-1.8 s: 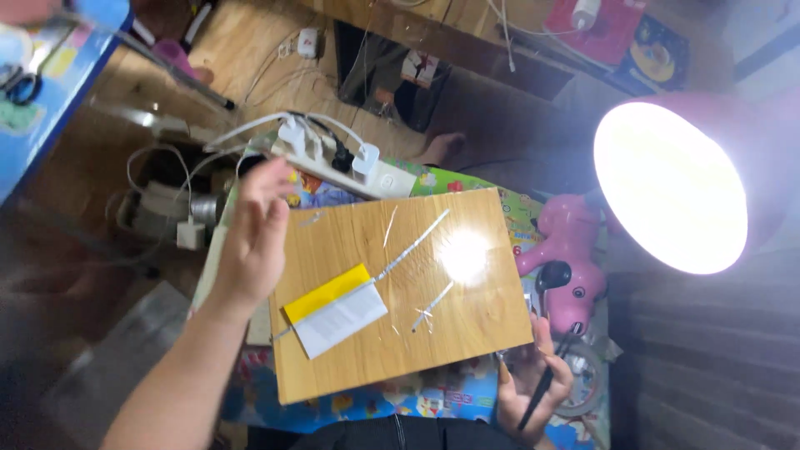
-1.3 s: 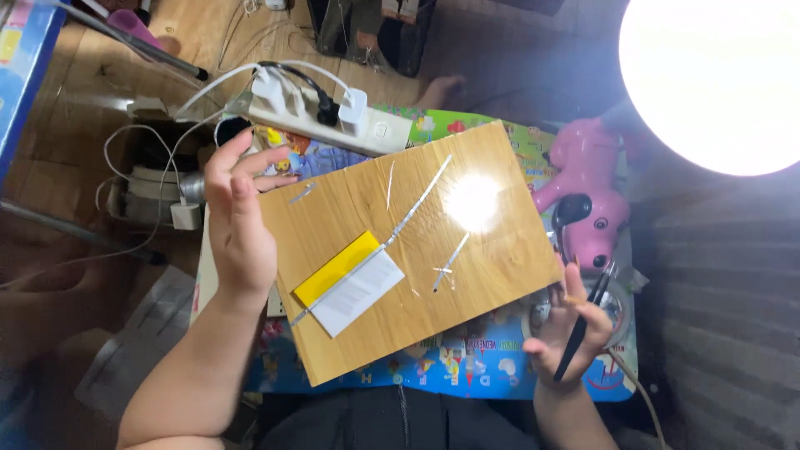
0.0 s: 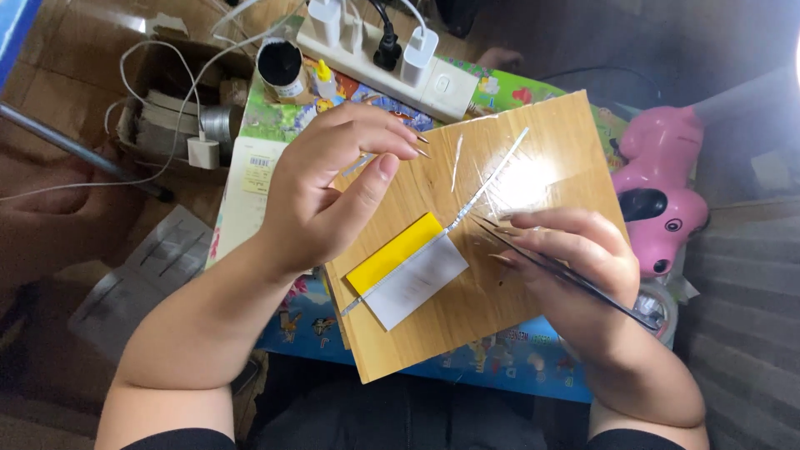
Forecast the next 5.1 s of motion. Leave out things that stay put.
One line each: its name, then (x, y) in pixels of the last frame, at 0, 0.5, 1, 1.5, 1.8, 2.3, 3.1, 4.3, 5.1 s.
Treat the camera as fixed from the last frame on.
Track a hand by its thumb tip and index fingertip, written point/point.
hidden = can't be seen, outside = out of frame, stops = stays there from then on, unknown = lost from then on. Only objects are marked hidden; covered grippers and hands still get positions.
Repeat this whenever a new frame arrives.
black tweezers: (569, 275) (555, 265) (583, 283) (495, 317) (491, 314) (490, 314) (497, 317) (494, 319) (495, 327)
left hand: (388, 155)/(413, 158) (389, 157)/(413, 162) (396, 178)/(411, 154) (397, 243)/(413, 168) (383, 252)/(407, 175) (384, 256)/(407, 170) (382, 283)/(417, 173) (379, 281)/(416, 176) (391, 294)/(417, 176)
right hand: (504, 254)/(519, 244) (495, 251)/(531, 236) (501, 273)/(541, 264) (441, 316)/(470, 297) (437, 316)/(465, 299) (440, 314)/(465, 301) (442, 318)/(469, 305) (440, 317)/(466, 308) (440, 325)/(466, 310)

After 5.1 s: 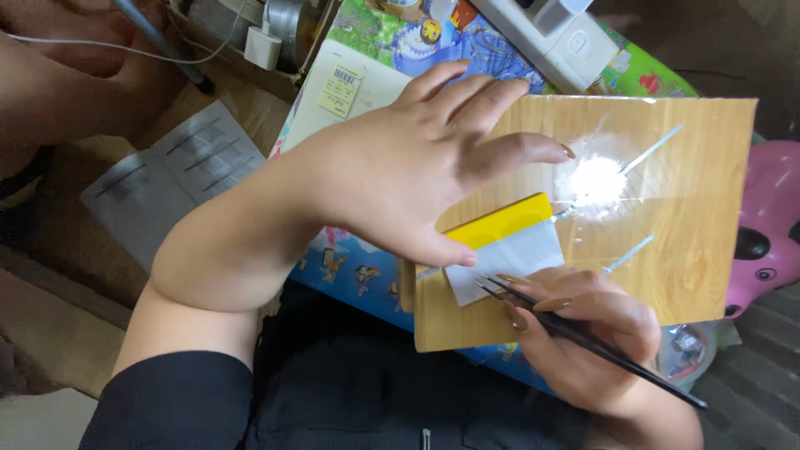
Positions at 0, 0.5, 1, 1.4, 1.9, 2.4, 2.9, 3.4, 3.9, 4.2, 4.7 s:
black tweezers: (588, 341) (637, 330) (692, 316) (681, 307) (658, 305) (662, 304) (662, 319) (585, 341) (571, 340) stops
wooden board with taped yellow and white card: (575, 220) (602, 246) (611, 233) (617, 218) (632, 193) (626, 193) (602, 193) (576, 181) stops
left hand: (467, 271)/(559, 152) (518, 219)/(583, 99) (516, 159)/(557, 81) (522, 143)/(557, 76) (535, 129)/(558, 78) (530, 129)/(557, 79) (520, 139)/(561, 78) (450, 217)/(411, 108) (440, 229)/(403, 132) (444, 228)/(407, 131) (442, 239)/(434, 134)
right hand: (515, 318)/(560, 315) (584, 336)/(595, 327) (583, 300)/(618, 278) (612, 264)/(653, 273) (597, 269)/(636, 276) (602, 265)/(633, 272) (610, 286)/(648, 300) (525, 323)/(538, 320) (519, 328)/(531, 311) (519, 327)/(539, 310) (515, 323)/(539, 309)

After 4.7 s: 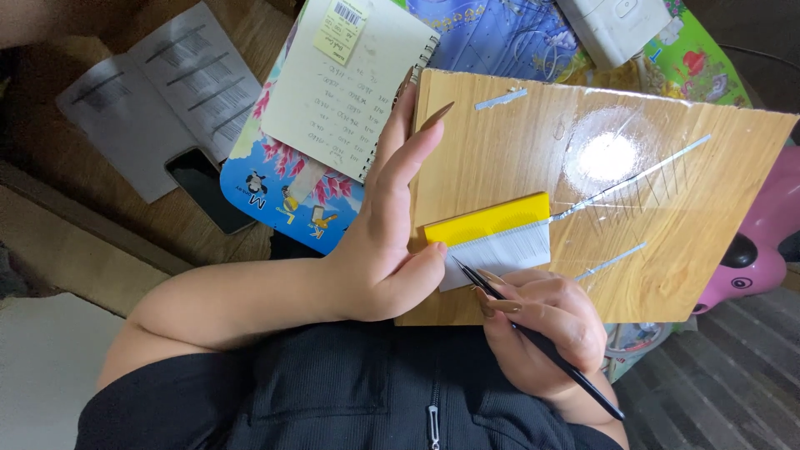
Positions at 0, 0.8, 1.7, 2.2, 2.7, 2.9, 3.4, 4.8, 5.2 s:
black tweezers: (539, 339) (547, 345) (645, 304) (608, 343) (564, 321) (564, 321) (563, 320) (660, 303) (658, 302)
wooden board with taped yellow and white card: (576, 206) (579, 209) (594, 218) (582, 217) (570, 208) (572, 208) (574, 210) (601, 213) (605, 213)
left hand: (432, 230)/(437, 129) (453, 233)/(441, 130) (452, 242)/(435, 129) (440, 232)/(432, 130) (443, 233)/(437, 133) (443, 233)/(440, 133) (441, 233)/(441, 134) (450, 243)/(427, 125) (449, 244)/(435, 126)
right hand: (490, 313)/(515, 309) (497, 311)/(522, 312) (599, 254)/(634, 269) (537, 304)/(590, 304) (496, 293)/(552, 290) (497, 295)/(550, 291) (495, 294)/(551, 289) (608, 256)/(682, 266) (611, 255)/(644, 273)

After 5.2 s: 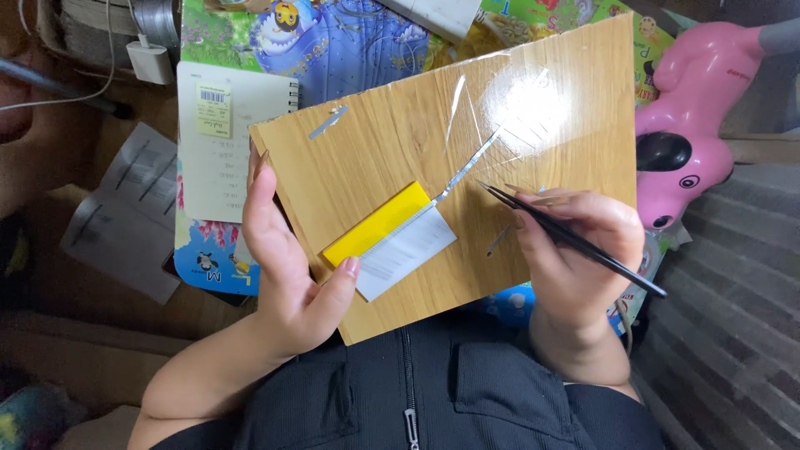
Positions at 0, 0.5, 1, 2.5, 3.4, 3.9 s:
black tweezers: (571, 239) (506, 318) (468, 313) (463, 314) (577, 233) (570, 233)
right hand: (517, 210)/(548, 216) (444, 295)/(460, 297) (415, 300)/(422, 296) (412, 300)/(423, 296) (522, 198)/(566, 201) (519, 201)/(558, 204)

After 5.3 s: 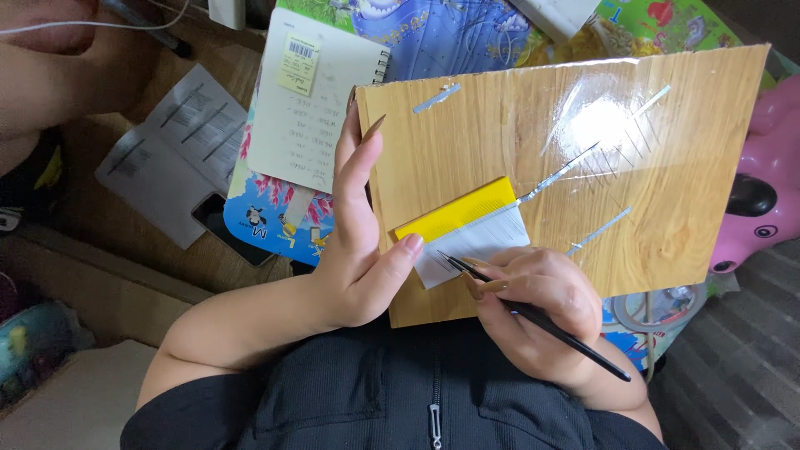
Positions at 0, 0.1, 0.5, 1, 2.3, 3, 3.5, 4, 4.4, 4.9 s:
black tweezers: (535, 316) (535, 316) (534, 316) (603, 336) (558, 310) (549, 305) (546, 305) (555, 308) (700, 287) (675, 254)
left hand: (413, 233)/(376, 138) (414, 233)/(375, 138) (422, 228)/(380, 142) (430, 228)/(377, 136) (408, 233)/(372, 140) (410, 234)/(374, 141) (419, 229)/(377, 144) (433, 228)/(380, 142) (431, 233)/(372, 136) (428, 235)/(372, 140)
right hand: (477, 287)/(495, 286) (477, 286)/(494, 285) (475, 286)/(496, 286) (532, 283)/(562, 298) (493, 287)/(536, 280) (482, 287)/(525, 276) (481, 287)/(526, 277) (489, 288)/(539, 278) (642, 222)/(720, 249) (625, 201)/(700, 219)

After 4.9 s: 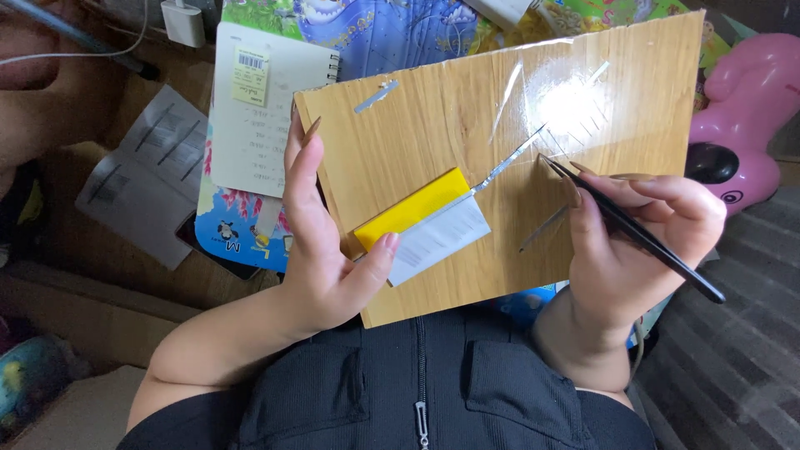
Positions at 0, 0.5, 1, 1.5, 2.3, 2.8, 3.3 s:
black tweezers: (631, 228) (587, 284) (516, 282) (517, 283) (514, 282) (520, 284) (662, 224)
left hand: (386, 232)/(313, 142) (363, 231)/(313, 142) (362, 230)/(313, 146) (363, 232)/(315, 143) (383, 223)/(320, 144) (397, 224)/(325, 141) (391, 232)/(313, 141)
right hand: (581, 180)/(650, 190) (507, 248)/(563, 243) (450, 270)/(494, 251) (450, 272)/(495, 251) (447, 272)/(492, 250) (455, 274)/(504, 252) (601, 178)/(687, 181)

